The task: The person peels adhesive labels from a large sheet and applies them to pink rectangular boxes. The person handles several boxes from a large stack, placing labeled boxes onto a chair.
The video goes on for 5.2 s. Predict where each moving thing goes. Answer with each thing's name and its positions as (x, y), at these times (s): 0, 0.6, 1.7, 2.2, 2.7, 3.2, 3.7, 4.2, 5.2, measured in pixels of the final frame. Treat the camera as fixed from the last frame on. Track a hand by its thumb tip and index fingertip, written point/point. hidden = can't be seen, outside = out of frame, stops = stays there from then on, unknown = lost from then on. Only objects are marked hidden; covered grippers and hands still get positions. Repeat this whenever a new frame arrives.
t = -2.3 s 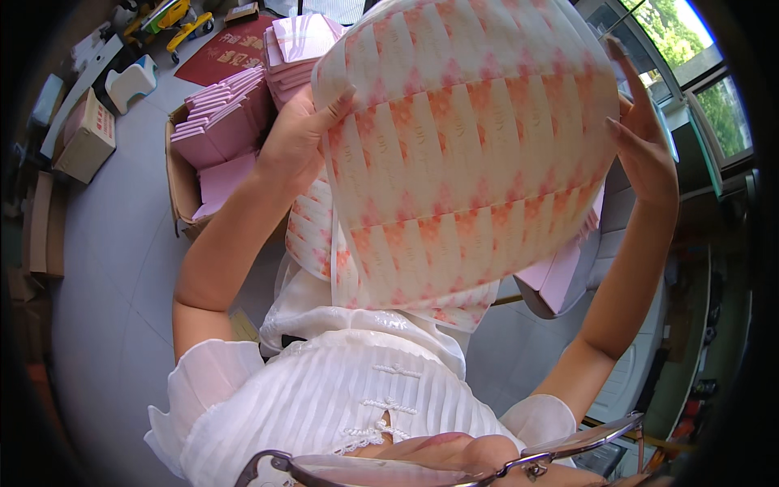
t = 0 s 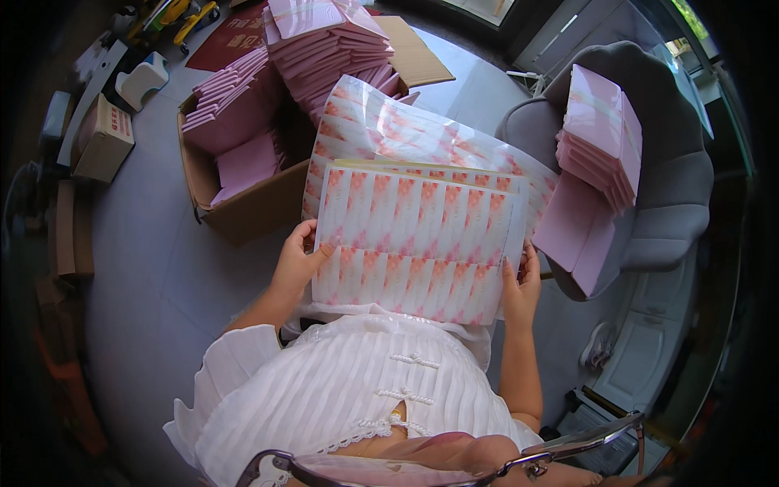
large floral label sheet: (417, 247) (306, 202) (409, 227) (409, 227) (409, 227) (409, 227) hidden hidden hidden
large floral label sheet: (426, 144) (450, 213) hidden (456, 171) (392, 71) (393, 180) (406, 233) (406, 237) (450, 216)
stack of folded label sheets: (417, 250) (307, 205) (409, 231) (409, 231) (409, 231) (409, 231) (406, 234) (407, 240) (374, 219)
left hand: (335, 243)/(321, 216) (239, 244)/(232, 218) (324, 174)/(308, 152) (312, 120)/(321, 74) (296, 114)/(283, 76) (331, 222)/(339, 210) (335, 310)/(345, 298) (399, 179)/(404, 144) (365, 183)/(355, 180)
right hand: (504, 260)/(523, 240) (458, 135)/(464, 124) unknown

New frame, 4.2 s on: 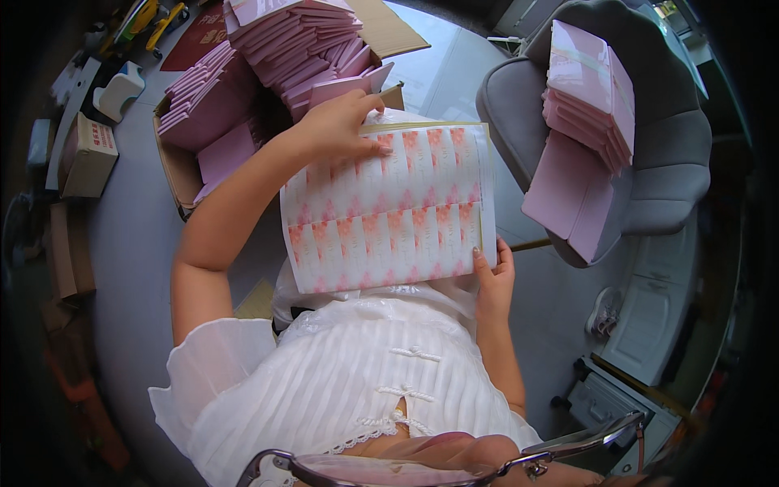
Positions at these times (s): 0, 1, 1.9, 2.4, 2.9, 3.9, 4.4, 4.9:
large floral label sheet: (389, 211) (436, 189) (430, 167) (409, 170) (405, 175) (407, 168) (413, 156) (413, 174)
stack of folded label sheets: (389, 214) (355, 195) stops
left hand: (378, 151)/(380, 114) (343, 158)/(333, 157) (392, 123)/(388, 111) (397, 136)/(397, 127) (399, 148)/(399, 140) (382, 123)/(394, 104) (391, 81)/(396, 101) (427, 109)/(440, 124)
right hand: (479, 249)/(493, 232) (490, 147)/(498, 126) (432, 126)/(435, 92) (399, 120)/(405, 69) (408, 128)/(418, 69) (405, 133)/(410, 90) (424, 104)/(460, 63) (435, 131)/(491, 64)

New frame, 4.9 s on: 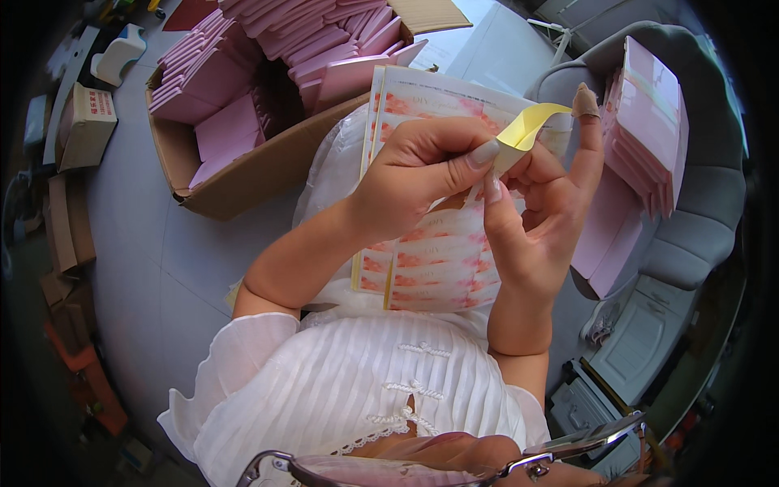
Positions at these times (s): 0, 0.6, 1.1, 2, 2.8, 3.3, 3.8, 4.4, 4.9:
large floral label sheet: (453, 237) (455, 249) (460, 268) (455, 252) (457, 258) (477, 208) (479, 221) (444, 209) (437, 195)
floral adhesive label: hidden hidden hidden hidden hidden (463, 139) (506, 170) (563, 234) (609, 265)
floral adhesive label: hidden hidden hidden hidden hidden (449, 166) (463, 186) (413, 175) (431, 135)
left hand: (487, 156)/(498, 174) (504, 199)/(506, 206) (528, 239)/(502, 244) (496, 173)/(513, 194) (499, 200)/(488, 221) (424, 96)/(435, 88) (456, 117)/(446, 136) (390, 86)/(399, 94) (479, 113)/(463, 83)
right hand: (490, 182)/(575, 98) (498, 215)/(605, 136) (502, 261)/(624, 197) (493, 227)/(602, 163) (503, 240)/(590, 177) (581, 246)/(604, 167) (539, 177)/(564, 112) (559, 224)/(632, 107) (607, 262)/(640, 218)

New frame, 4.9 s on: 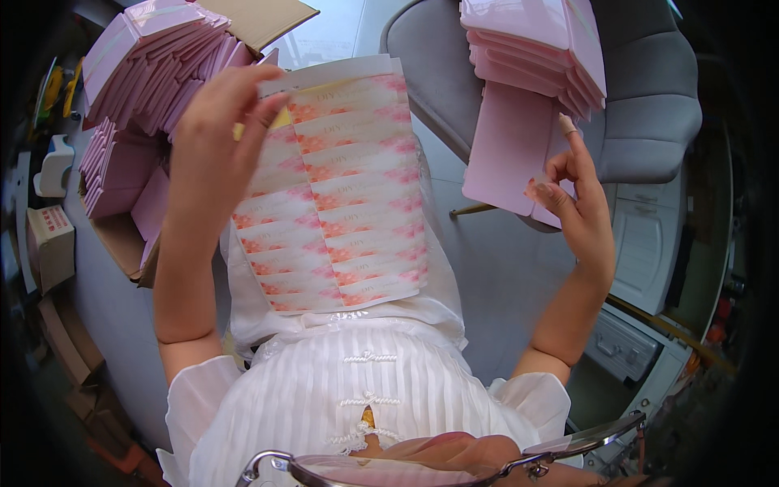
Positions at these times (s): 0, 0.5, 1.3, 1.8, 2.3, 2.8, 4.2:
large floral label sheet: (323, 195) (319, 176) stops
floral adhesive label: (539, 191) (515, 192) (538, 199) (522, 180) (493, 156) stops
left hand: (284, 107)/(264, 87) (482, 195)/(481, 189) (477, 173)/(451, 140) (479, 191)/(471, 178) (477, 188)/(471, 178) (479, 190)/(473, 180) (466, 140)/(484, 170)
right hand: (536, 189)/(558, 121) (496, 203)/(521, 136) (544, 192)/(554, 155) (524, 176)/(527, 166) (493, 146)/(501, 143) stops

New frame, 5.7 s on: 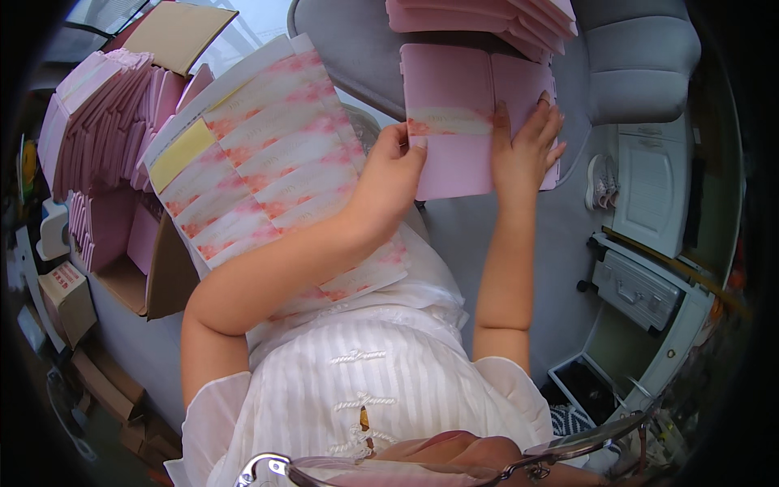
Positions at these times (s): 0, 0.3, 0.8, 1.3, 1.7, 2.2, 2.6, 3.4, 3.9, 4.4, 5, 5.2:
large floral label sheet: (262, 189) (262, 189) (289, 176) (267, 205) (270, 223) (267, 221) (272, 220) (291, 194) (264, 181) stops
floral adhesive label: (195, 180) (195, 180) (194, 185) (184, 192) (185, 208) (180, 211) (181, 209) (348, 79) (322, 209) (542, 157) (526, 130) (523, 130)
left hand: (422, 137)/(421, 130) (374, 272)/(389, 229) (209, 213)/(199, 200) (206, 231)/(193, 217) (210, 245)/(195, 239) (206, 244)/(194, 236) (207, 244)/(195, 236) (184, 233)/(160, 221) (244, 244)/(303, 205) (469, 221)/(471, 154) (466, 194)/(493, 151) (464, 198)/(491, 151)
right hand: (492, 109)/(547, 99) (525, 124)/(577, 102) (212, 214)/(169, 159) (197, 222)/(163, 162) (205, 236)/(162, 210) (198, 237)/(151, 192) (194, 234)/(159, 165) (354, 110)/(431, 57) (368, 223)/(517, 161) (543, 157)/(588, 134) (528, 125)/(576, 114) (525, 127)/(575, 116)

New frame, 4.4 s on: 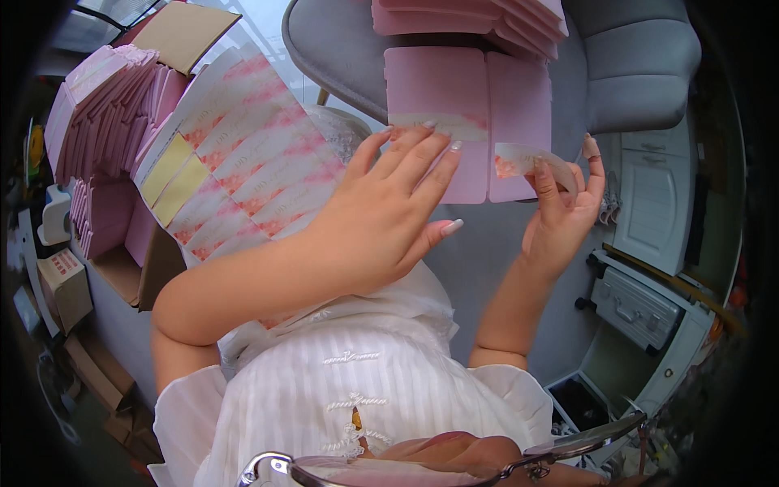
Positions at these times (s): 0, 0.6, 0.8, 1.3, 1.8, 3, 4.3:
floral adhesive label: (533, 163) (518, 137) (515, 136) (514, 135) (511, 132) (520, 137) hidden
left hand: (450, 225)/(455, 156) (453, 200)/(483, 156) (451, 205)/(481, 157) (451, 206)/(479, 158) (459, 202)/(480, 140) (464, 202)/(488, 140) (148, 5)/outside
right hand: (533, 162)/(583, 140) (520, 130)/(572, 120) (518, 133)/(571, 123) (515, 132)/(569, 123) (514, 130)/(569, 121) (502, 122)/(587, 125) unknown

